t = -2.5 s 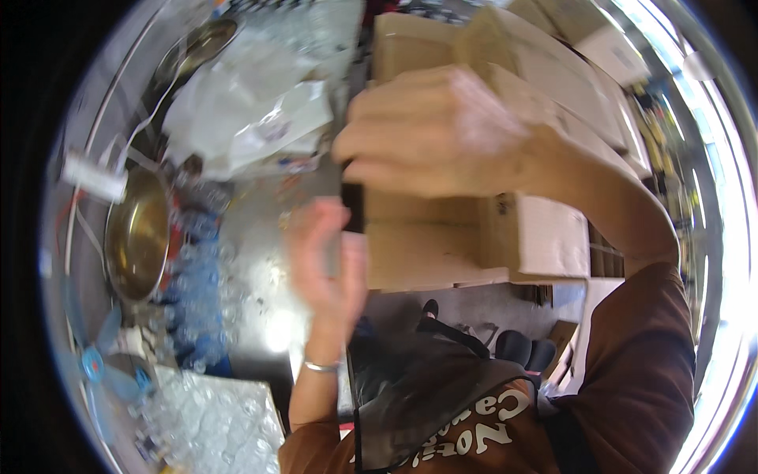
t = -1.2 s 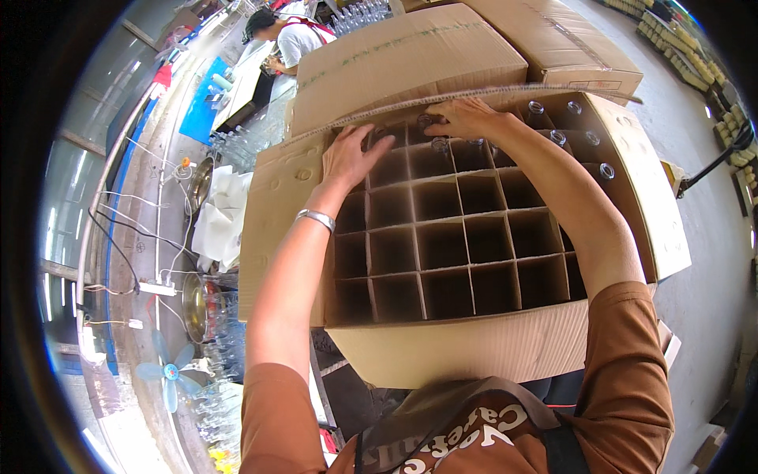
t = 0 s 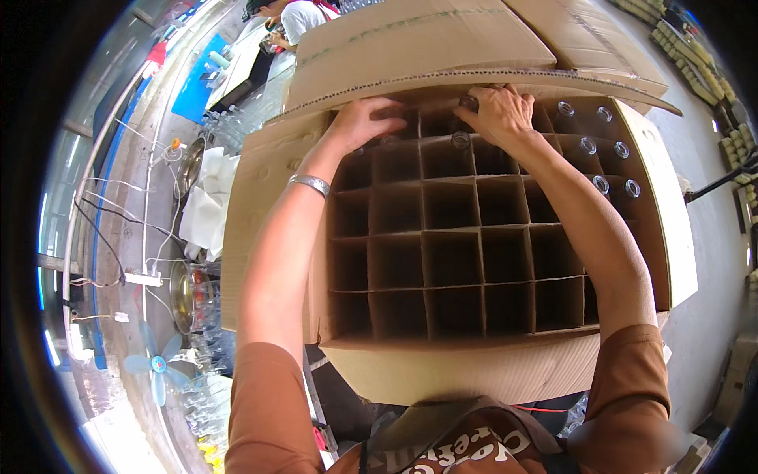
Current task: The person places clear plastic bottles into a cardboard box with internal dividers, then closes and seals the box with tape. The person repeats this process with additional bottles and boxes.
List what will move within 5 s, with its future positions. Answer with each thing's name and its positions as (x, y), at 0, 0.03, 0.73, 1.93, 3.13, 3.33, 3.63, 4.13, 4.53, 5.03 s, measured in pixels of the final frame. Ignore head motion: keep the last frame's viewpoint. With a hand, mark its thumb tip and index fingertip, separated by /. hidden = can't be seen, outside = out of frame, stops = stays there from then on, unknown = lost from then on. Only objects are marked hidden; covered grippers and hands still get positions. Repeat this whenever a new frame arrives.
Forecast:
cardboard box with dividers: (468, 225) (468, 225) (468, 225) (468, 225) (468, 225) (468, 225) (468, 225) (468, 225) (468, 225) (467, 246)
bunch of clear bottles: (377, 128) (376, 128) (291, 94) (231, 355) (207, 281) (210, 278) (213, 273) (219, 266) hidden hidden
bunch of clear bottles: (486, 116) (485, 116) (485, 110) (180, 272) (230, 260) (229, 260) (224, 260) (232, 261) hidden hidden
left hand: (402, 125)/(399, 107) (401, 123)/(400, 108) (203, 31)/(220, 19) (216, 346)/(211, 343) (198, 269)/(196, 268) (200, 264)/(199, 261) (204, 262)/(202, 258) (216, 254)/(211, 248) (201, 274)/(193, 260) (343, 402)/(323, 330)
right hand: (460, 109)/(474, 92) (461, 108)/(476, 91) (453, 108)/(465, 94) (144, 256)/(151, 239) (207, 262)/(206, 249) (203, 260)/(206, 249) (203, 255)/(205, 246) (173, 252)/(172, 244) (284, 196)/(288, 178) (463, 229)/(480, 209)

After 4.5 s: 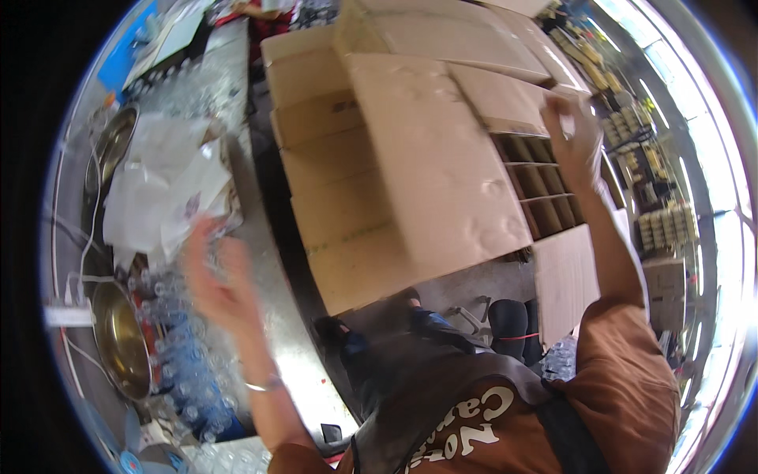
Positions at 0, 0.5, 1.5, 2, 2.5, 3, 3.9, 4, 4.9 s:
cardboard box with dividers: (521, 178) (523, 188) (484, 185) stops
bunch of clear bottles: (464, 110) (464, 110) (464, 110) (476, 115) (473, 110) (450, 278) (204, 324) (202, 328) (195, 339)
bunch of clear bottles: (543, 122) (543, 122) (543, 122) (535, 123) (586, 101) (609, 145) (218, 300) (216, 303) (194, 316)
left hand: (248, 242)/(221, 221) (544, 299)/(525, 235) (491, 128)/(476, 92) (494, 120)/(484, 108) (494, 106)/(477, 97) unknown
right hand: (541, 116)/(545, 105) (539, 168)/(541, 157) (524, 132)/(527, 99) (514, 130)/(506, 105) (582, 75)/(573, 60) (638, 63)/(626, 29) (196, 288)/(188, 274) (195, 288)/(187, 275) (207, 329)/(188, 320)

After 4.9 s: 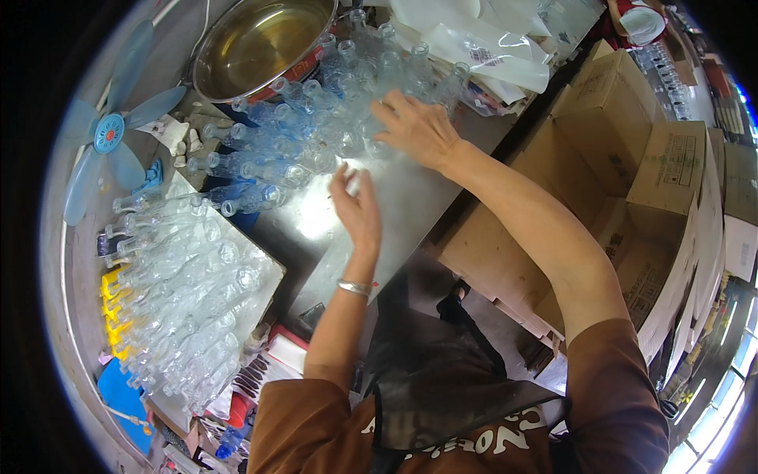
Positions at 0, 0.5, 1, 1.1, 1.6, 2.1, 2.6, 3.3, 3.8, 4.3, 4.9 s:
cardboard box with dividers: (687, 284) (687, 284) (643, 366) (640, 359) (638, 352) (642, 373) (642, 373) (642, 373) (642, 373) (642, 373) (629, 340)
bunch of clear bottles: (675, 336) (675, 336) (675, 336) (675, 336) (675, 336) (675, 336) (674, 329) (692, 361) (667, 440) (635, 377) (640, 346)
bunch of clear bottles: hidden hidden hidden hidden hidden (663, 377) (663, 378) (663, 376) (675, 394) (628, 436) (630, 411)
left hand: (367, 172)/(347, 162) (383, 172)/(383, 164) (590, 409)/(620, 394) (591, 392)/(615, 384) (615, 407)/(623, 392) (674, 350)/(683, 338) (672, 339)/(677, 325) (708, 369)/(710, 360) (684, 436)/(690, 424) (659, 375)/(659, 364) (666, 351)/(677, 332)
right hand: (377, 138)/(376, 109) (438, 153)/(450, 109) (668, 373)/(666, 371) (656, 371)/(656, 369) (664, 354)/(671, 345) (662, 357)/(665, 354) (663, 356)/(666, 351) (664, 353)/(664, 350) (701, 365)/(703, 362) (651, 394)/(646, 388) (655, 367)/(653, 359)

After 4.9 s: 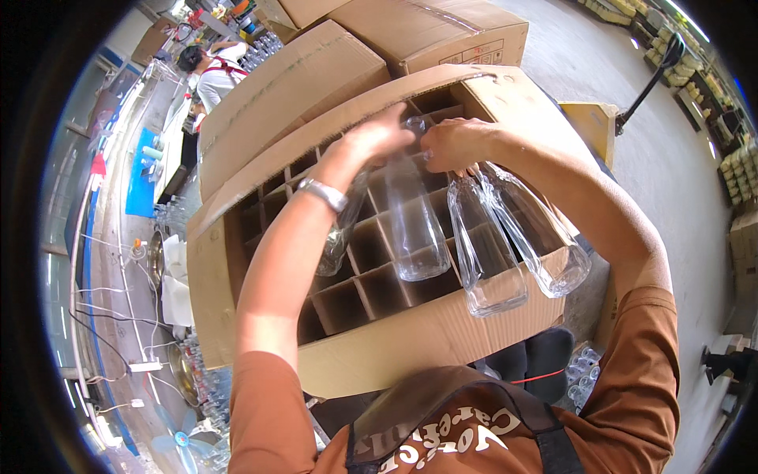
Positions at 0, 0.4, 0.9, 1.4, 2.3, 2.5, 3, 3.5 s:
cardboard box with dividers: (385, 225) (379, 233) (208, 251) stops
bunch of clear bottles: (391, 207) (397, 204) (339, 217) (170, 457) (236, 401) (235, 399) (238, 410) (236, 409)
bunch of clear bottles: (512, 237) (513, 234) (501, 244) (218, 368) (239, 377) (236, 378) (233, 374) (229, 369)
left hand: (416, 139)/(401, 109) (437, 131)/(429, 114) (374, 111)/(357, 97) (144, 427)/(137, 422) (228, 387)/(225, 389) (227, 385)/(223, 386) (225, 403)/(227, 406) (219, 408)/(221, 410)
right hand: (438, 164)/(442, 159) (437, 167)/(448, 166) (447, 148)/(450, 127) (142, 341)/(127, 295) (225, 380)/(220, 374) (223, 380)/(219, 374) (227, 371)/(218, 366) (213, 352)/(209, 347)

